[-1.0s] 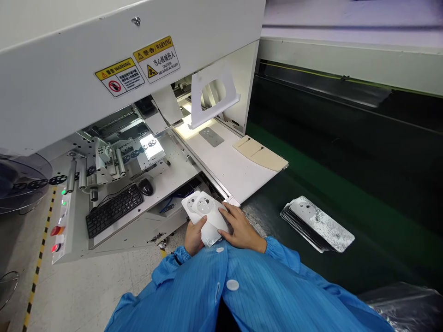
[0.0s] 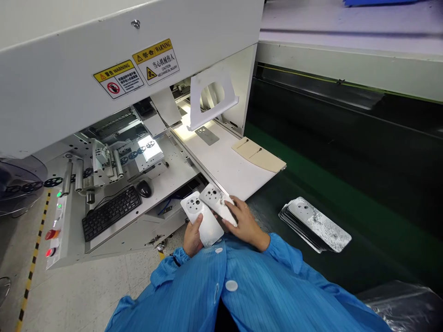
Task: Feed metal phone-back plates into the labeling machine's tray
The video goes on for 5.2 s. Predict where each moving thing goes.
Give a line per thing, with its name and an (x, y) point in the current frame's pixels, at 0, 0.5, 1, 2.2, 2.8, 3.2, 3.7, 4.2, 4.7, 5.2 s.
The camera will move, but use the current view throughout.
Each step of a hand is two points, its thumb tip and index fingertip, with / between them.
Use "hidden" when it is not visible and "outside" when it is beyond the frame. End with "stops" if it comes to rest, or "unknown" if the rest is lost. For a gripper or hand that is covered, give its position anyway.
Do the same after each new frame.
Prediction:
stack of silver phone-back plates: (202, 219) (199, 218) (198, 201) (200, 209) (197, 212) stops
single silver phone-back plate: (219, 204) (231, 168) (214, 196) (226, 165) (229, 161) (224, 157) (235, 162) (249, 151) (248, 160) (240, 164)
left hand: (203, 212)/(205, 207) (201, 212)/(202, 206) (210, 199)/(205, 190) (200, 208)/(196, 201) (197, 211)/(191, 203) stops
right hand: (225, 218)/(224, 200) (233, 178)/(234, 168) (220, 202)/(225, 195) (223, 179)/(223, 169) (230, 171)/(230, 164) (236, 164)/(230, 156) (239, 174)/(234, 163) (259, 170)/(253, 154) (261, 178)/(253, 164) (250, 175)/(243, 166)

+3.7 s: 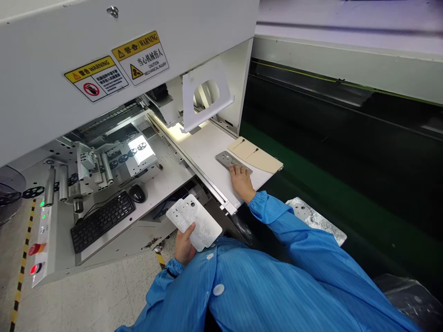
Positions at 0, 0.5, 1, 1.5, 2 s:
single silver phone-back plate: (232, 164) (246, 153) (245, 163) (237, 167) (227, 178)
right hand: (236, 177)/(231, 165) (257, 174)/(250, 156) (259, 182)/(250, 167) (248, 178)/(240, 169) (243, 188)/(230, 176)

